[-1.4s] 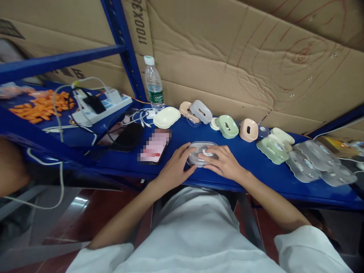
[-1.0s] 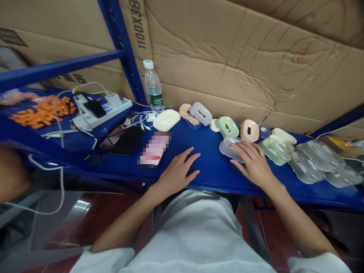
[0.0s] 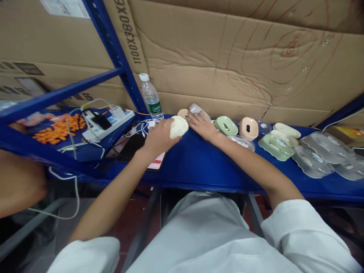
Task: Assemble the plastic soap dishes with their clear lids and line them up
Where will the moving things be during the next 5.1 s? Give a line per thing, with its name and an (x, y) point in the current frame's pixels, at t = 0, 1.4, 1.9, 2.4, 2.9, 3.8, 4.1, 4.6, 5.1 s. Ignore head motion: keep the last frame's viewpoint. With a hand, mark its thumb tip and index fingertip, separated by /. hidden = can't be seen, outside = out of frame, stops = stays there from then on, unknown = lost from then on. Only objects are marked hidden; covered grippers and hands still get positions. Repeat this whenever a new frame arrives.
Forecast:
cream soap dish base: (177, 127) (195, 162) (198, 163) (199, 167) (195, 165) hidden hidden hidden hidden
clear soap dish lid: (194, 124) (195, 160) (205, 160) (198, 138) (198, 138) (199, 138) (199, 137) (194, 158) (195, 159)
peach slotted soap tray: (184, 114) (184, 114) (184, 114) (184, 114) (182, 127) (200, 162) (196, 162) stops
left hand: (179, 136)/(173, 121) (196, 175)/(190, 149) (195, 174)/(195, 151) (193, 179)/(192, 177) (191, 176)/(195, 166) (194, 175)/(198, 172) (191, 172)/(193, 169) (193, 171)/(188, 150) (193, 171)/(190, 156)
right hand: (193, 127)/(184, 121) (198, 176)/(188, 155) (205, 174)/(200, 155) (194, 144)/(193, 133) (190, 140)/(184, 135) (211, 157)/(203, 145) (200, 147)/(199, 133) (203, 171)/(195, 158) (203, 173)/(193, 160)

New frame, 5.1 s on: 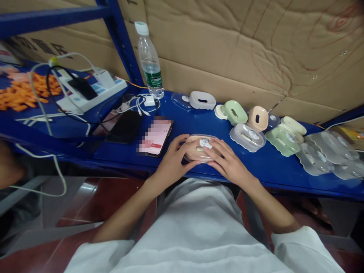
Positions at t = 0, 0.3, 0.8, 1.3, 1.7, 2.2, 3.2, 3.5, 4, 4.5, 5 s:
gray soap dish with clear lid: (247, 136) (246, 135) (217, 136) (193, 127) stops
clear soap dish lid: (201, 147) (205, 145) (192, 112) (181, 103) stops
peach slotted soap tray: (201, 150) (205, 148) (191, 114) (180, 106) stops
green slotted soap tray: (235, 112) (235, 112) (235, 112) (237, 126) (222, 148) (227, 140) (221, 151) (220, 152) stops
cream soap dish base: (221, 111) (221, 111) (221, 111) (221, 111) (229, 112) (241, 142) hidden hidden hidden hidden hidden
clear soap dish lid: (183, 100) (183, 100) (183, 100) (183, 100) (183, 100) (183, 100) (183, 100) (183, 100) (197, 101) (201, 103) (221, 149)
gray slotted soap tray: (202, 100) (202, 100) (202, 100) (202, 100) (202, 100) (202, 100) (208, 95) (211, 103) (230, 112) stops
left hand: (198, 160)/(197, 143) (197, 158)/(199, 140) (196, 130)/(199, 114) (206, 151)/(215, 133) (215, 165)/(218, 157) (218, 154)/(224, 148) (212, 161)/(214, 156) (210, 163)/(213, 157) (209, 163)/(213, 158) (209, 163)/(212, 158) (209, 163)/(209, 141)
right hand: (209, 163)/(201, 148) (244, 146)/(249, 129) (230, 146)/(229, 126) (240, 140)/(234, 133) (238, 126)/(231, 116) (252, 149)/(249, 130) (210, 110)/(205, 100) (202, 106)/(206, 102) (197, 116)/(202, 108) (197, 111)/(198, 99) (230, 167)/(226, 147)

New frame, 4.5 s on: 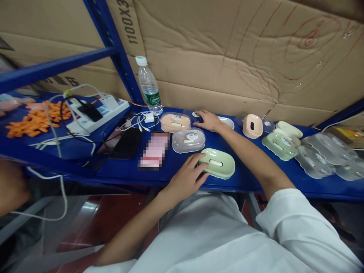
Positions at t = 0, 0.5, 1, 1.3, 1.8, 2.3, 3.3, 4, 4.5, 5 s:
gray soap dish with clear lid: (188, 140) (188, 140) (188, 140) (188, 140) (188, 140) (189, 137) (195, 120) stops
green slotted soap tray: (217, 163) (215, 163) (216, 164) (217, 163) (216, 162) (229, 158) (200, 136) stops
clear soap dish lid: (196, 117) (215, 160) (215, 162) (216, 162) (215, 161) (230, 156) (201, 133) stops
gray slotted soap tray: (225, 123) (225, 123) (225, 123) (225, 123) (225, 123) (225, 123) (236, 149) (219, 162) (216, 162) (217, 157)
left hand: (207, 173)/(210, 168) (207, 173)/(205, 152) (205, 172)/(207, 155) (206, 172)/(209, 155) (204, 171)/(207, 154) (197, 159)/(194, 149) (210, 158)/(213, 142) (206, 174)/(211, 168) (206, 174)/(211, 168) (204, 171)/(210, 163)
right hand: (194, 124)/(195, 112) (228, 176)/(222, 156) (226, 178)/(221, 161) (226, 178)/(221, 160) (225, 175)/(218, 158) (234, 172)/(234, 154) (233, 159)/(226, 150) (252, 145)/(243, 138) unknown

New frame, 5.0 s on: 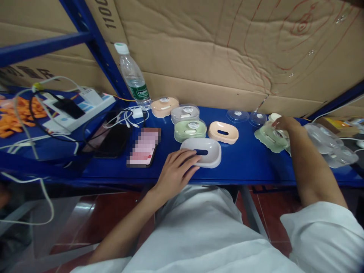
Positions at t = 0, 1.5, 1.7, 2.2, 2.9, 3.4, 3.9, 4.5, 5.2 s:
green slotted soap tray: (190, 131) (190, 131) (190, 131) (190, 131) (190, 131) (190, 131) (190, 131) (191, 131) (210, 116)
clear soap dish lid: (191, 128) (191, 128) (191, 128) (191, 128) (191, 128) (191, 128) (191, 128) (192, 129) (210, 113)
gray slotted soap tray: (201, 152) (208, 155) (208, 155) (208, 156) (206, 159) (205, 159) (203, 159) (221, 151) (192, 132)
clear soap dish lid: (238, 115) (238, 115) (238, 115) (238, 115) (234, 117) (220, 137) (203, 157) (222, 147) (191, 129)
left hand: (196, 167)/(201, 159) (202, 167)/(206, 161) (202, 168)/(206, 162) (201, 169)/(206, 164) (199, 172)/(199, 161) (201, 175)/(190, 140) (201, 175)/(192, 141) (195, 153)/(190, 140) (188, 144)/(188, 133)
right hand: (266, 117)/(269, 112) (219, 168)/(212, 156) (220, 169)/(214, 155) (230, 158)/(221, 148) (233, 128)/(233, 113) (221, 151)/(217, 131) (207, 174)/(199, 155) (222, 161)/(220, 140) (204, 141)/(204, 120)

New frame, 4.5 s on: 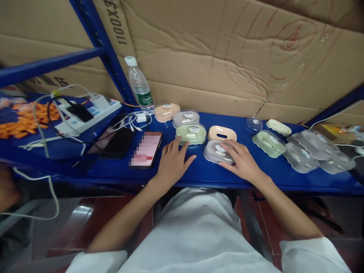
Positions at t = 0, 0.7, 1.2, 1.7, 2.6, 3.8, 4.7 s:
green slotted soap tray: (191, 134) (211, 120) stops
clear soap dish lid: (192, 132) (212, 118) stops
gray slotted soap tray: (220, 153) (192, 135) (185, 129) stops
clear soap dish lid: (220, 150) (192, 132) (185, 126) stops
peach slotted soap tray: (222, 135) (222, 135) (216, 153) (204, 152) (209, 147) (203, 156) (201, 160)
cream soap dish base: (279, 127) (279, 127) (279, 127) (274, 123) (213, 158) hidden hidden
clear soap dish lid: (254, 124) (254, 124) (254, 124) (254, 124) (254, 124) (239, 126) (201, 157)
left hand: (194, 155)/(189, 143) (188, 146)/(188, 136) (211, 167)/(213, 156) (200, 166)/(201, 157) (205, 158)/(207, 151) (197, 169)/(198, 163) (196, 173)/(191, 143)
right hand: (220, 163)/(219, 143) (203, 144)/(203, 124) (237, 131)/(236, 125) (267, 115)/(274, 116) (220, 161)/(218, 141) (233, 132)/(240, 127) (210, 172)/(202, 155)

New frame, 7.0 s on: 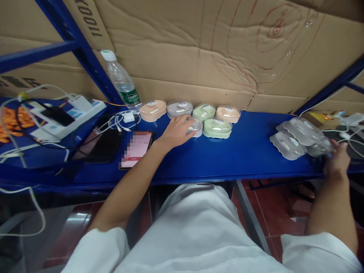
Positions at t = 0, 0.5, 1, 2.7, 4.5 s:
pile of gray lidded soap dishes: (300, 138) (276, 132) (251, 125) (256, 124) (256, 124)
left hand: (194, 132)/(195, 122) (194, 132)/(195, 122) (194, 134)/(195, 122) (194, 123)/(197, 119) (181, 118)/(182, 114)

